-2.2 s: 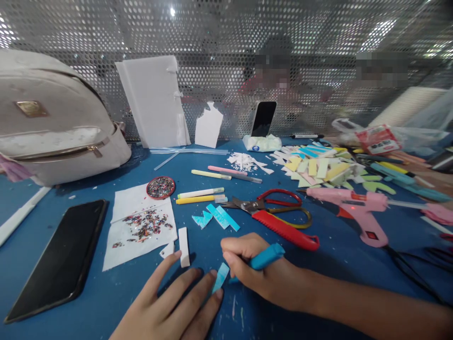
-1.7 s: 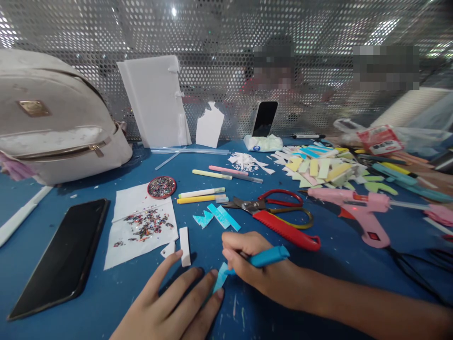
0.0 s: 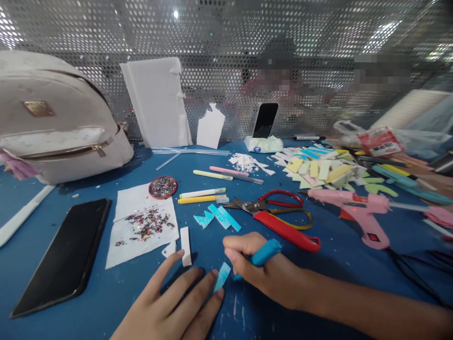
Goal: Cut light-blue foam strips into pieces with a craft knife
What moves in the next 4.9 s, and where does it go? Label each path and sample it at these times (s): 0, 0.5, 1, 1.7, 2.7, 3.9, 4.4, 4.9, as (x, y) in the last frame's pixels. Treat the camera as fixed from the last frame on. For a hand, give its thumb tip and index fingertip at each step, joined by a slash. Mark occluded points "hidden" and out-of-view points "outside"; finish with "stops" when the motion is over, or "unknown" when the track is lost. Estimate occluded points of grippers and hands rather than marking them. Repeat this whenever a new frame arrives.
blue marker pen: (258, 260) (259, 253) (259, 253) (258, 252) (256, 248) (258, 253) stops
right hand: (223, 245)/(248, 260) (223, 243)/(245, 258) (224, 241)/(246, 257) (224, 240)/(246, 256) (225, 238)/(246, 255) (220, 250)/(240, 264) (223, 247)/(239, 261) (224, 246)/(241, 260)

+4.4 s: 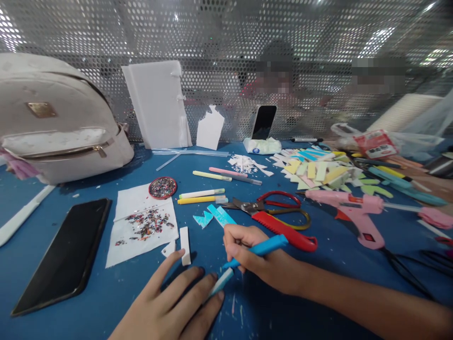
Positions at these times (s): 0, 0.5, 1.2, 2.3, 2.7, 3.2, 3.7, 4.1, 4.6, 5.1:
blue marker pen: (256, 251) (258, 251) (256, 254) (256, 258) (256, 256) (256, 253) (257, 256) (258, 257) (258, 259) (279, 237)
light-blue foam strip: (222, 281) (222, 277) (222, 276) (222, 276) (222, 276) (223, 282) (224, 282) (224, 282) (224, 282) (230, 329)
left hand: (212, 316)/(223, 296) (211, 316)/(223, 295) (209, 314)/(221, 291) (208, 314)/(222, 289) (209, 313)/(222, 290) (209, 317)/(222, 293) (210, 313)/(222, 292) (210, 314)/(222, 291) (209, 315)/(221, 295) (208, 334)/(223, 319)
right hand: (221, 245)/(237, 260) (222, 245)/(239, 258) (219, 251)/(240, 262) (219, 261)/(240, 266) (219, 255)/(241, 266) (219, 250)/(240, 262) (220, 258)/(246, 268) (220, 260)/(246, 269) (221, 257)/(250, 269) (252, 213)/(249, 239)

